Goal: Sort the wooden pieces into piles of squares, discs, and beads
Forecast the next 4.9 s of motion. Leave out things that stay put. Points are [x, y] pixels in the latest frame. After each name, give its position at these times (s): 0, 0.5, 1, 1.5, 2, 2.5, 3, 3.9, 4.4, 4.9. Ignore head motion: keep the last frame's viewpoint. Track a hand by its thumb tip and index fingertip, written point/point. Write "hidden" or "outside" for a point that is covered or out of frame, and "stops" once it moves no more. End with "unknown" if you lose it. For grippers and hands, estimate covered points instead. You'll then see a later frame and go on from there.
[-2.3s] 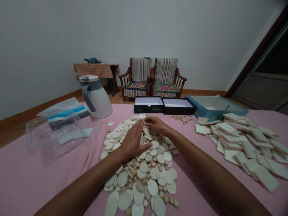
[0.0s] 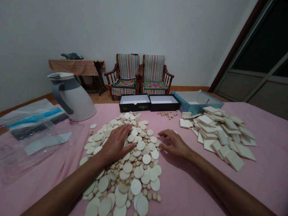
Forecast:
pale wooden disc: [161, 145] [167, 135] [174, 133] stops
pale wooden disc: [153, 139] [153, 139] [153, 140] [167, 131] hidden hidden hidden [166, 132] stops
pale wooden disc: hidden hidden hidden hidden hidden hidden hidden [152, 139] [153, 139] [158, 136]
left hand: [135, 143]/[133, 126] [135, 144]/[134, 126] [133, 141]/[133, 127] [129, 136]/[130, 129] [155, 147]/[164, 139] [157, 152]/[169, 141] [160, 159]/[170, 152] [119, 141]/[121, 138] [124, 146]/[128, 139] [123, 146]/[128, 139]
right hand: [163, 144]/[159, 137] [168, 138]/[165, 132] [156, 145]/[151, 138] [168, 135]/[166, 129] [157, 146]/[152, 135] [159, 142]/[156, 128] [160, 142]/[156, 129] [164, 148]/[158, 146] [159, 139]/[153, 136] [159, 139]/[156, 135]

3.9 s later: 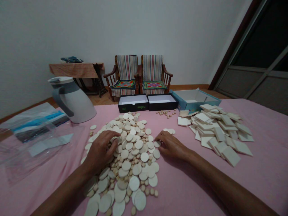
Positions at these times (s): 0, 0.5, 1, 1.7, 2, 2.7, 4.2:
pale wooden disc: [151, 138] [151, 138] [156, 135] [170, 136] hidden hidden hidden
pale wooden disc: [151, 145] [151, 145] [151, 145] [151, 145] [170, 128] hidden hidden
left hand: [118, 140]/[120, 138] [122, 145]/[126, 139] stops
right hand: [162, 146]/[156, 145] [157, 138]/[151, 135] [158, 138]/[154, 134] [153, 150]/[149, 144] [170, 130]/[169, 127] [152, 139]/[145, 134] [164, 150]/[159, 144]

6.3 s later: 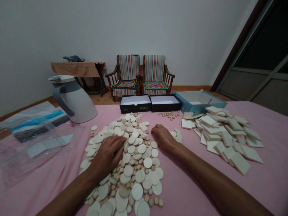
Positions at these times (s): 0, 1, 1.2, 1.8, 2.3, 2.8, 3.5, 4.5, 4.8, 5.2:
pale wooden disc: [154, 145] [154, 145] [154, 145] [154, 145] [154, 145] hidden hidden [154, 145] [155, 145] [172, 135]
right hand: [154, 133]/[152, 137] [149, 141]/[147, 140] [150, 140]/[147, 139] [151, 139]/[149, 139] [156, 133]/[155, 132] [150, 135]/[146, 137] [151, 148]/[147, 146] [157, 147]/[151, 144] [157, 147]/[152, 144] [176, 140]/[169, 135]

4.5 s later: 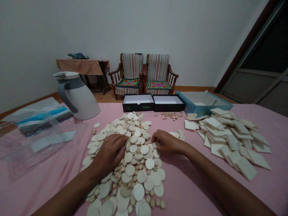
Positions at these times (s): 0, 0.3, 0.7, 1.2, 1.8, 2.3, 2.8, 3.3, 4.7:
pale wooden disc: [157, 145] [157, 145] [175, 136] hidden hidden hidden hidden hidden hidden
right hand: [159, 147]/[153, 144] [160, 147]/[155, 144] [179, 141]/[172, 136] [160, 155]/[156, 154] [162, 146]/[156, 139] [149, 156]/[142, 151] [162, 146]/[158, 139] [153, 154]/[148, 147] [178, 139]/[174, 135]

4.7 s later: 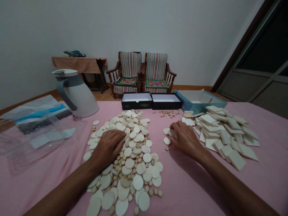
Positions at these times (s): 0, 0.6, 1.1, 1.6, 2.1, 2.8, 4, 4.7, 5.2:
pale wooden disc: [149, 143] [149, 143] [149, 143] [155, 141] hidden hidden hidden hidden hidden
pale wooden disc: [145, 149] [145, 149] [145, 149] [145, 149] [146, 148] [147, 149] [154, 144] hidden hidden
right hand: [174, 135]/[172, 130] [171, 141]/[169, 144] [153, 146]/[148, 144] [159, 145]/[152, 138] [151, 151]/[144, 148] [152, 155]/[146, 149] [158, 148]/[151, 141] [146, 154]/[141, 155] [151, 153]/[143, 149]

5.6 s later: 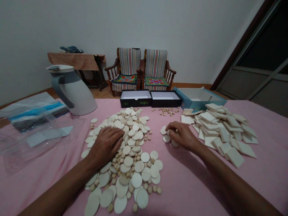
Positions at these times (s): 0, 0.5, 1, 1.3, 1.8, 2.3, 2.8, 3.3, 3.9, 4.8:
pale wooden disc: [154, 155] [154, 156] [169, 130] hidden hidden hidden hidden hidden hidden hidden
pale wooden disc: [145, 157] [145, 157] [145, 157] [145, 157] [170, 129] hidden hidden hidden hidden hidden
bunch of wooden discs and beads: [125, 181] [125, 181] [125, 181] [125, 181] [125, 181] [125, 181] [125, 181] [125, 181] [141, 177] [146, 157]
left hand: [122, 139]/[126, 134] [122, 139]/[125, 134] [122, 139]/[126, 134] [122, 139]/[125, 134] [122, 139]/[125, 134] [122, 139]/[126, 134] [122, 139]/[126, 134] [126, 161]/[133, 150] [142, 202]/[150, 169] [143, 166]/[145, 163]
right hand: [171, 132]/[167, 133] [160, 160]/[151, 157] [174, 135]/[168, 132] [150, 161]/[142, 156] [172, 133]/[167, 126] [148, 160]/[146, 152] [151, 151]/[149, 149] [152, 155]/[149, 150] [143, 199]/[141, 158] [149, 163]/[147, 159]

